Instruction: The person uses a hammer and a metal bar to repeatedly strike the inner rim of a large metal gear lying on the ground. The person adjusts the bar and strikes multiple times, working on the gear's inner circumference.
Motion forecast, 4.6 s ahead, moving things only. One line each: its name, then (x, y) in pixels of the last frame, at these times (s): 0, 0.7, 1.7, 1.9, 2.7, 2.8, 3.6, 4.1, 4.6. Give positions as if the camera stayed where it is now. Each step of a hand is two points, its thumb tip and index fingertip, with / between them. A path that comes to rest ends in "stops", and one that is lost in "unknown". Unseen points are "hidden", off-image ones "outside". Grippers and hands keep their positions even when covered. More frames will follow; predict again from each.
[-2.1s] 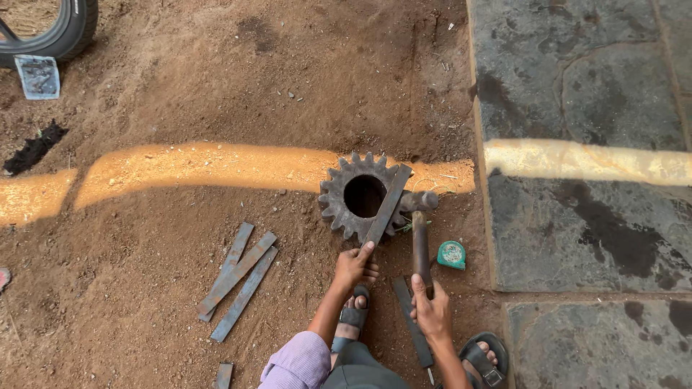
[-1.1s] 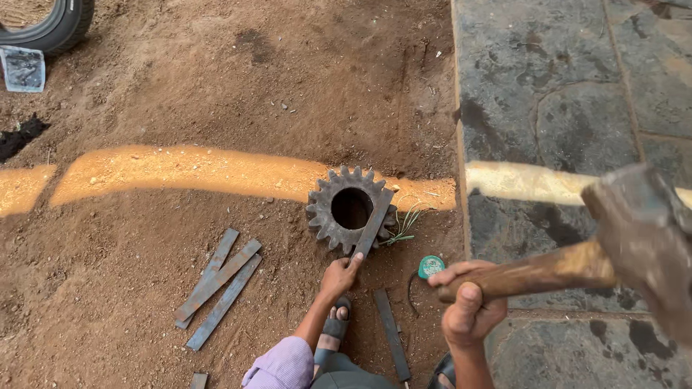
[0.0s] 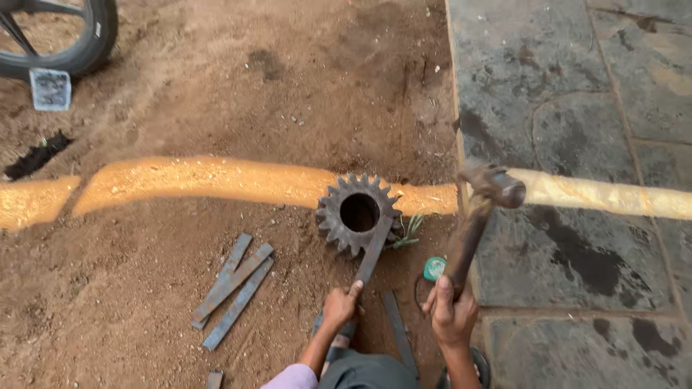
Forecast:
wooden-handled hammer: (472, 232) (396, 262) (398, 283) (399, 271) (405, 248) (402, 258) (405, 285) (398, 283) (397, 281)
dark flat steel bar: (373, 251) (374, 230) (387, 210) (376, 223) (369, 228) (368, 231) (383, 213) stops
left hand: (359, 279)/(355, 299) (361, 255)/(369, 272) (380, 223)/(399, 237) (360, 251)/(367, 266) (352, 263)/(350, 286) (353, 262)/(351, 285) (381, 220)/(397, 241) (379, 218)/(398, 246) (370, 214)/(403, 246)
right hand: (443, 281)/(433, 289) (393, 298)/(402, 308) (389, 310)/(394, 321) (393, 307)/(395, 317) (395, 288)/(397, 296) (398, 291)/(400, 300) (391, 301)/(393, 320) stops

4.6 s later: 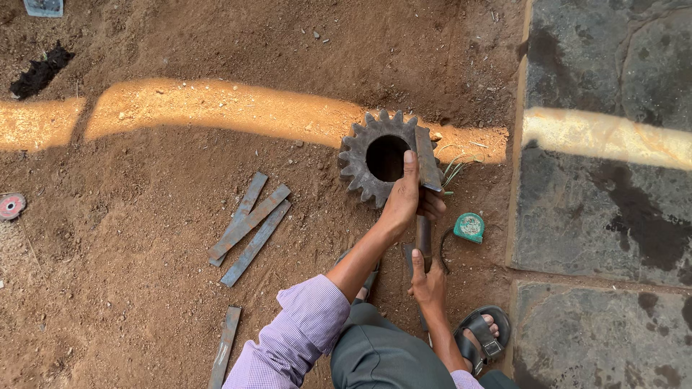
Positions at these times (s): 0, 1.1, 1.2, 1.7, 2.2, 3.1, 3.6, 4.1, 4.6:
wooden-handled hammer: (424, 229) (434, 203) (464, 189) (452, 193) (444, 197) (425, 206) (422, 212) (421, 219) (423, 225)
dark flat steel bar: (427, 160) (404, 158) (404, 156) (407, 163) (408, 273) stops
rusty flat steel bar: (250, 223) (250, 223) (250, 223) (250, 223) (250, 223) (256, 217) (360, 187) (399, 178) (430, 163)
left hand: (404, 158)/(438, 196) (384, 201)/(376, 198) (385, 199)/(379, 199) (389, 202)/(387, 199) (356, 251)/(354, 250) (256, 238)/(245, 229) (350, 229)/(356, 225) (379, 212)/(378, 220) (393, 160)/(422, 180)
right hand: (416, 252)/(415, 268) (430, 248)/(421, 261) (451, 252)/(439, 255) (436, 231)/(434, 246) (436, 238)/(433, 257) (422, 242)/(421, 262) (419, 246)/(417, 265) (417, 252)/(410, 271) (416, 257)/(408, 275)

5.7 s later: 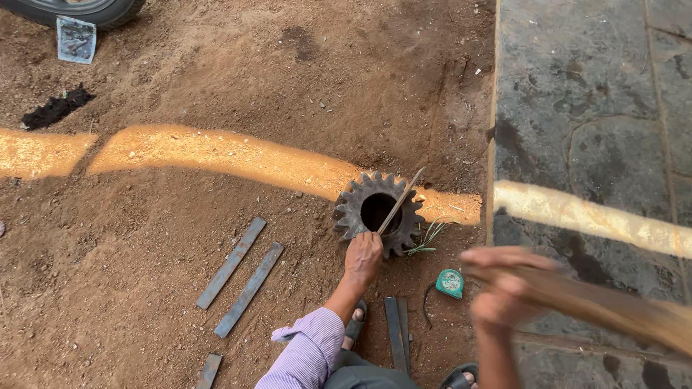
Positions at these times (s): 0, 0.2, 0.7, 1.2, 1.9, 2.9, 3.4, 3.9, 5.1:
wooden-handled hammer: (611, 308) (451, 246) (664, 305) (495, 230) (650, 301) (421, 246) (413, 258) (406, 276) (622, 318)
rusty flat steel bar: (399, 203) (399, 208) (388, 218) (374, 212) (386, 221) (383, 225) (384, 225) (407, 219) (400, 210)
left hand: (373, 245)/(373, 240) (375, 246)/(375, 239) (357, 260)/(359, 253) (345, 257)/(345, 250) (355, 257)/(354, 257) (356, 262)/(352, 262) (380, 257)/(378, 264) (374, 203)/(415, 231) (373, 250)/(372, 247)
right hand: (491, 278)/(497, 263) (431, 277)/(435, 282) (603, 302)/(578, 280) (456, 276)/(456, 282) (532, 272)/(531, 256) (417, 274)/(437, 275) (400, 298)/(412, 302) (392, 304)/(404, 309) (501, 270)/(509, 259)

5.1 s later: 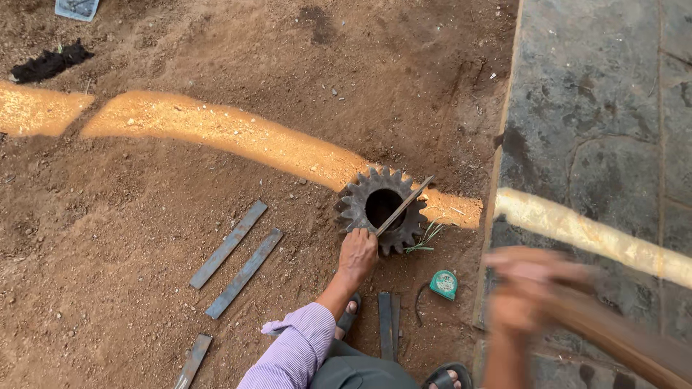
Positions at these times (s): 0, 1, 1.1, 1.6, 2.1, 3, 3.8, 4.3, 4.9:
wooden-handled hammer: (616, 337) (423, 259) (465, 261) (475, 257) (485, 253) (426, 245) (401, 276) stops
rusty flat steel bar: (402, 207) (394, 215) (386, 211) (383, 217) (354, 204) (381, 223) (408, 211) (409, 211) (394, 212)
left hand: (370, 244)/(369, 241) (353, 247)/(352, 245) (354, 248)/(353, 244) (340, 257)/(341, 252) (338, 242)/(336, 238) (340, 262)/(338, 257) (384, 208)/(414, 240) (381, 204)/(417, 236) (376, 227)/(391, 239)
right hand: (502, 279)/(510, 269) (405, 292)/(414, 295) (424, 299)/(426, 316) outside (441, 289)/(441, 306) (419, 275)/(428, 277) (388, 310)/(397, 311) stops

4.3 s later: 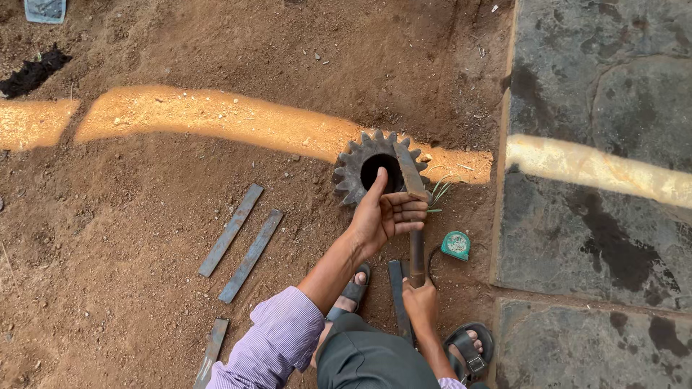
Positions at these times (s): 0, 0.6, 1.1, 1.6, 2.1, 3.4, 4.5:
wooden-handled hammer: (417, 244) (417, 240) (508, 213) (421, 223) (416, 234) (540, 234) (411, 235)
rusty flat steel bar: (410, 173) (396, 177) (399, 168) (387, 169) (402, 184) (392, 178) (405, 179)
left hand: (378, 170)/(422, 198) (379, 194)/(396, 205) (368, 204)/(366, 204) (361, 202)/(360, 201) (378, 194)/(400, 216) (365, 222)/(365, 216) (379, 177)/(407, 199)
right hand: (405, 280)/(416, 277) (403, 280)/(415, 277) (452, 252)/(456, 258) (415, 269)/(422, 266) (406, 276)/(409, 279) (471, 267)/(455, 248) (402, 263)/(405, 273)

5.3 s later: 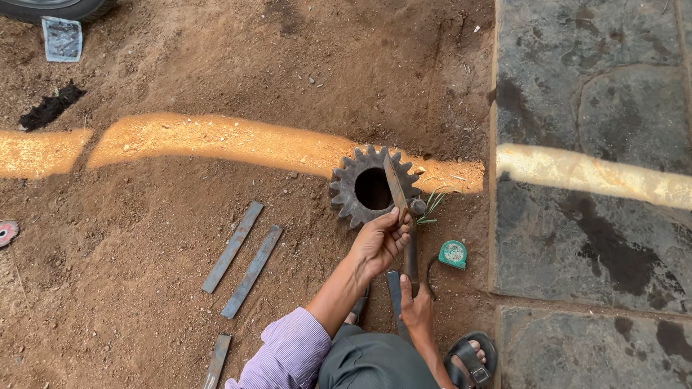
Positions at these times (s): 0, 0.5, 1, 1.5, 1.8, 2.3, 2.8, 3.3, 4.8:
wooden-handled hammer: (411, 249) (410, 247) (431, 235) (404, 225) (441, 214) (488, 210) (417, 222) (417, 234) (410, 263)
rusty flat steel bar: (396, 186) (381, 199) (385, 207) (382, 215) (386, 217) (380, 236) (379, 234) (380, 232) (408, 202)
left hand: (393, 208)/(403, 212) (371, 217)/(392, 235) (371, 232)/(370, 250) (372, 232)/(370, 253) (370, 243)/(367, 262) (365, 264)/(363, 285) (363, 261)/(362, 283) (365, 255)/(365, 279) (400, 206)/(411, 220)
right hand: (404, 276)/(406, 286) (405, 277)/(401, 291) (426, 273)/(416, 286) (405, 256)/(413, 267) (427, 255)/(427, 262) (457, 256)/(444, 260) (411, 262)/(414, 267) (416, 263)/(409, 283) (400, 285)/(404, 294)

